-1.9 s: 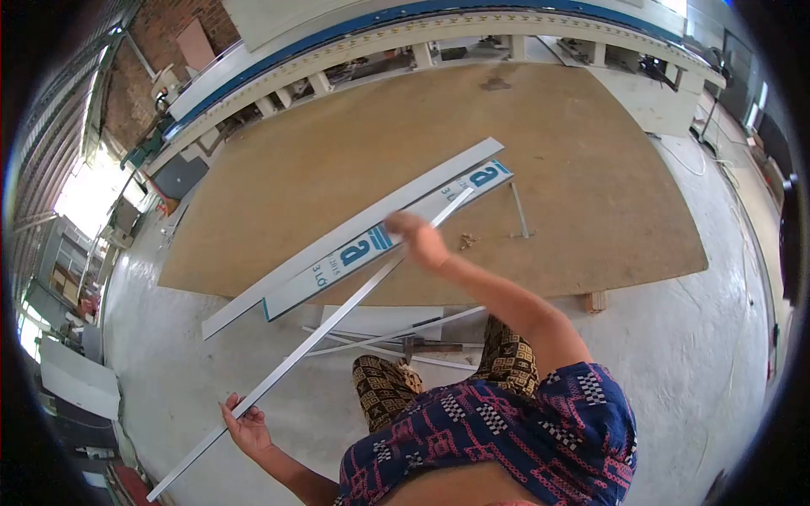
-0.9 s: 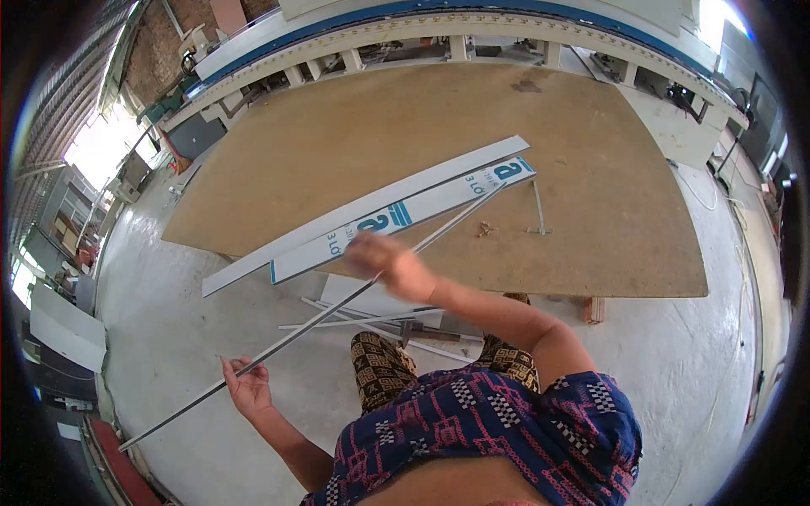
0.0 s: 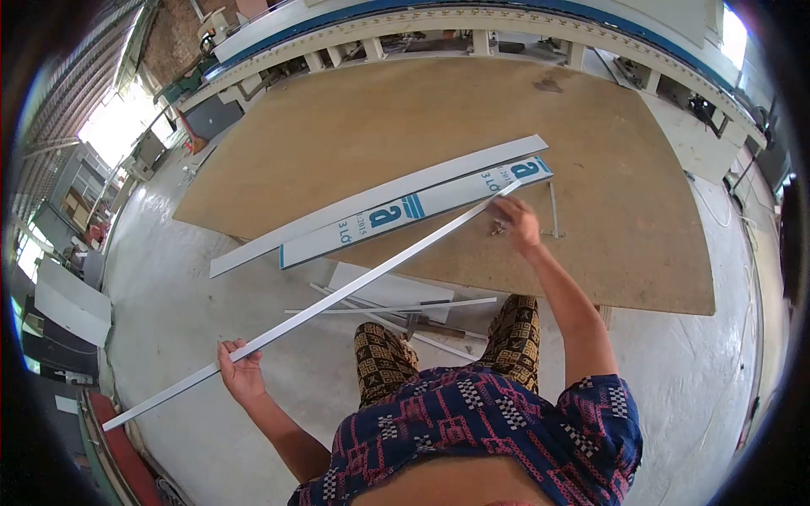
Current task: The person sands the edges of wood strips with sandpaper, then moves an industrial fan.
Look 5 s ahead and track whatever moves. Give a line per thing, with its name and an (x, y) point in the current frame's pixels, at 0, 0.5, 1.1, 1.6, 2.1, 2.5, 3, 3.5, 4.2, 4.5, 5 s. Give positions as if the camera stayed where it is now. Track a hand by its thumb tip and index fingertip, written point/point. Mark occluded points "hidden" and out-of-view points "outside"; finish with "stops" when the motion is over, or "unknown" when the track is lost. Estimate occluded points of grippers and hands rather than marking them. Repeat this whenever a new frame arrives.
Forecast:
narrow white strip: (325, 304) (313, 309) (333, 275) (374, 215) (422, 212) (442, 210) (469, 218) (474, 223) (507, 205) (507, 207) (498, 213)
reddish-brown sandpaper: (502, 213) (460, 221) (560, 233) (548, 249) (550, 248) (553, 247) (557, 249) stops
left hand: (219, 347)/(229, 348) (220, 346)/(230, 347) (238, 334)/(246, 336) (307, 245)/(314, 247) (361, 226)/(372, 227) (377, 226)/(390, 227) (408, 225)/(426, 231) (425, 227)/(426, 233) (434, 253)/(425, 244) (433, 253)/(427, 247) (425, 252)/(423, 241)
right hand: (505, 216)/(497, 201) (464, 225)/(455, 214) (564, 240)/(562, 224) (552, 263)/(555, 239) (549, 261)/(557, 239) (553, 253)/(560, 240) (553, 261)/(563, 241) (554, 256)/(562, 240) (549, 270)/(568, 245) stops

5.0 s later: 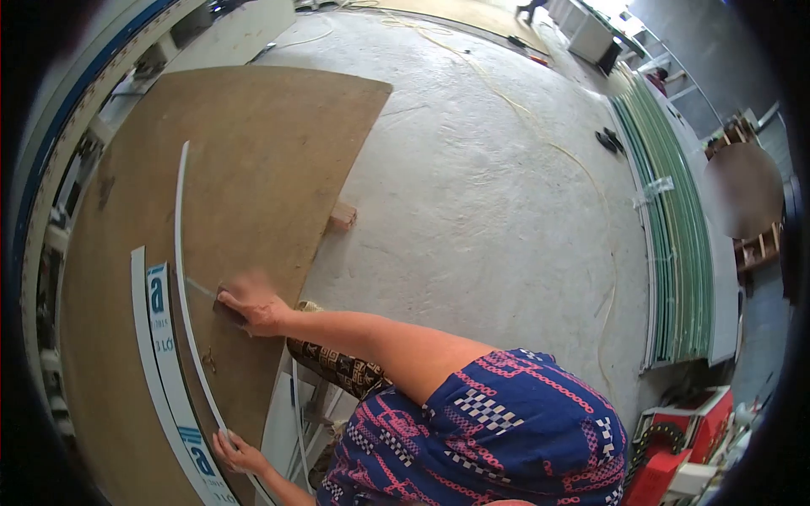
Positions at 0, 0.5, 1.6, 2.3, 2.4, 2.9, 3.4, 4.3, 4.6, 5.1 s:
narrow white strip: (192, 348) (208, 400) (205, 394) stops
wide white strip with blue print: (181, 411) (181, 411) (181, 411) (190, 420) (187, 424) (176, 447) (193, 480) (181, 457) (181, 452) (194, 428)
reddish-brown sandpaper: (228, 307) (228, 308) (229, 299) (227, 302) (228, 302) (231, 292) (191, 477) (171, 312) (168, 373) (241, 263)
left hand: (228, 435)/(219, 433) (226, 429)/(217, 429) outside outside outside outside outside outside outside outside
right hand: (248, 322)/(226, 296) (226, 323)/(212, 300) (230, 317)/(213, 293) (229, 319)/(211, 296) (230, 318)/(212, 296) (231, 306)/(218, 290) (209, 497)/(188, 500) (162, 317)/(156, 319) (162, 382)/(154, 382) (232, 269)/(229, 260)

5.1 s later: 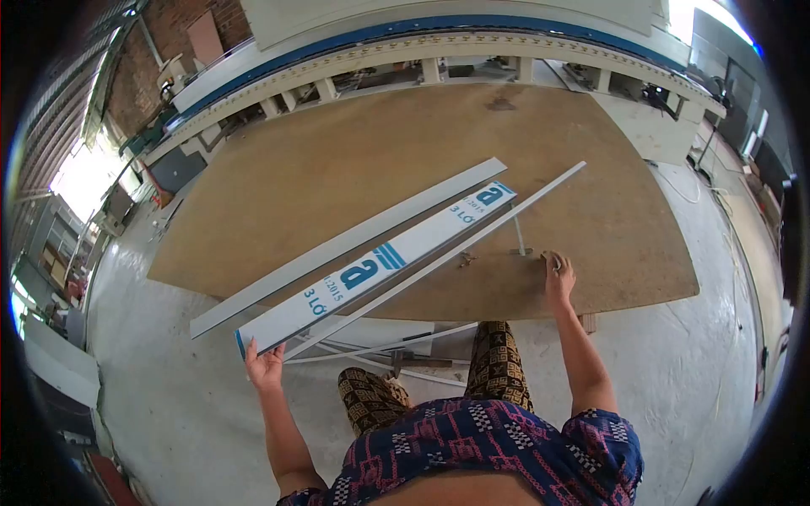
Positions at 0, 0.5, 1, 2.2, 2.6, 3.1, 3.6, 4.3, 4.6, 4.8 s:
reddish-brown sandpaper: (551, 263) (541, 272) (534, 270) stops
left hand: (251, 339)/(256, 331) (260, 320)/(272, 317) (273, 305)/(289, 299) (438, 330)/(418, 283) (356, 288)/(398, 277) (517, 314)/(524, 333) (483, 293)/(504, 331) (477, 314)/(503, 339) (493, 319)/(517, 333) (467, 324)/(495, 334)
right hand: (550, 260)/(553, 253) (530, 278)/(549, 258) (521, 280)/(539, 242) (437, 270)/(402, 273) (382, 330)/(375, 292) (364, 424)/(350, 418) (387, 416)/(377, 409) (383, 421)/(374, 410) (389, 420)/(379, 411) (391, 416)/(377, 410)

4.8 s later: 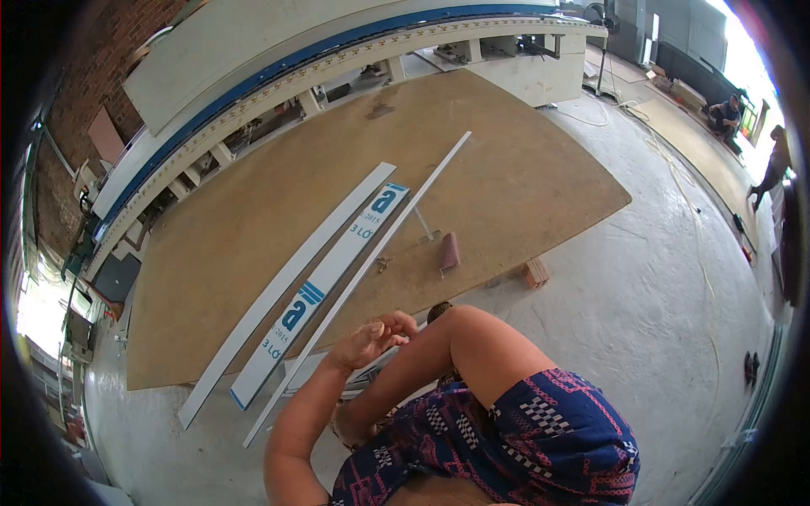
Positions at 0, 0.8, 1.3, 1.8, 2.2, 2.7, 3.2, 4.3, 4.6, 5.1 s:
left hand: (375, 325)/(414, 325) (272, 375)/(266, 363) (319, 442)/(304, 433) (348, 333)/(336, 313) (441, 252)/(435, 228) (544, 235)/(519, 211) (544, 248)/(519, 218) (637, 132)/(620, 124) (648, 208)/(633, 210) (630, 135)/(623, 140)
right hand: (371, 432)/(358, 432) (397, 314)/(372, 296) (447, 287)/(443, 261) (449, 284)/(453, 246) (452, 278)/(455, 241) (628, 303)/(630, 312) (672, 344)/(673, 349) (700, 200)/(701, 205) (700, 168)/(700, 173) (698, 146)/(698, 151)

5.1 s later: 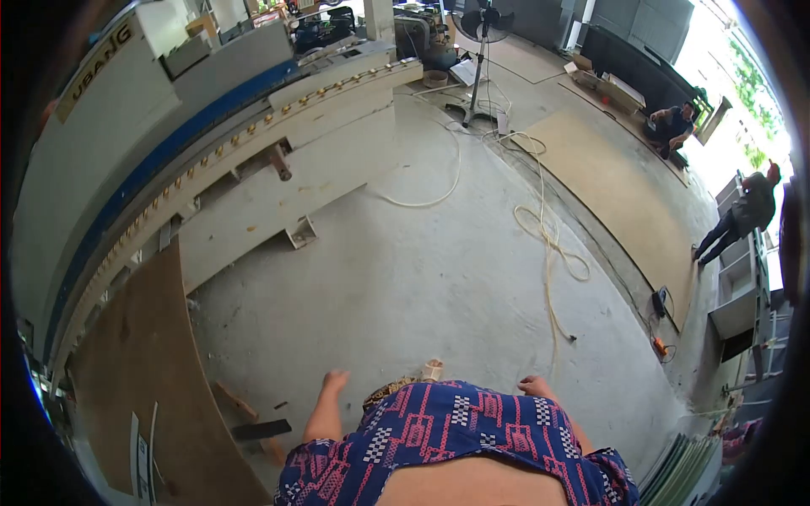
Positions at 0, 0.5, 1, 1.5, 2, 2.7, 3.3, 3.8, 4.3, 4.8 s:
black fan power cord: hidden hidden hidden (489, 95) (489, 95) (489, 95) (485, 97) (498, 94) (512, 49) (518, 38)
left hand: (348, 374)/(340, 374) (426, 254)/(415, 251) (453, 249)/(447, 260) (453, 125)/(446, 130) (482, 152)/(479, 159) (461, 128)/(456, 134) (472, 134)/(469, 142) (480, 114)/(474, 117) (485, 92)/(484, 91) (485, 62)/(487, 66)
right hand: (519, 385)/(521, 384) (553, 310)/(556, 313) (549, 190)/(550, 192) (545, 157)/(548, 162) (523, 110)/(525, 111) (492, 93)/(495, 92) (481, 89)/(479, 93) (495, 84)/(495, 88) (500, 28)/(498, 31) (521, 20)/(517, 18)

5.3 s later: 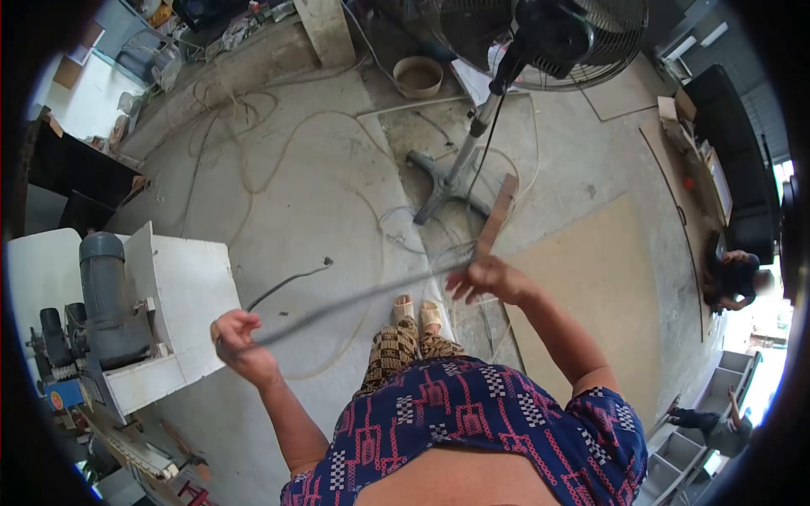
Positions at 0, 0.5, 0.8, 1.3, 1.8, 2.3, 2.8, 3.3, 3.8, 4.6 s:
black industrial pedestal fan: (509, 70) (509, 70) (509, 70) (515, 65) (530, 69) (532, 65) (540, 52) (554, 41) (556, 45) (501, 78)
black fan power cord: (367, 297) (343, 312) (353, 328) (470, 253) (477, 181) (482, 168) (485, 161) (491, 177) (495, 169) (455, 238)
left hand: (218, 324)/(242, 323) (196, 284)/(222, 263) (220, 285)/(240, 266) (401, 181)/(419, 182) (453, 133)/(467, 135) (464, 131)/(473, 137) (464, 136)/(469, 137) (465, 149)/(470, 147) (452, 139)/(457, 135) (403, 249)/(405, 246)
right hand: (474, 264)/(455, 274) (515, 189)/(516, 175) (519, 113)/(530, 101) (527, 83)/(528, 68) (517, 65)/(502, 54) (523, 61)/(507, 47) (509, 57)/(495, 40) (525, 48)/(495, 34) (585, 88)/(522, 43) (627, 167)/(549, 145)

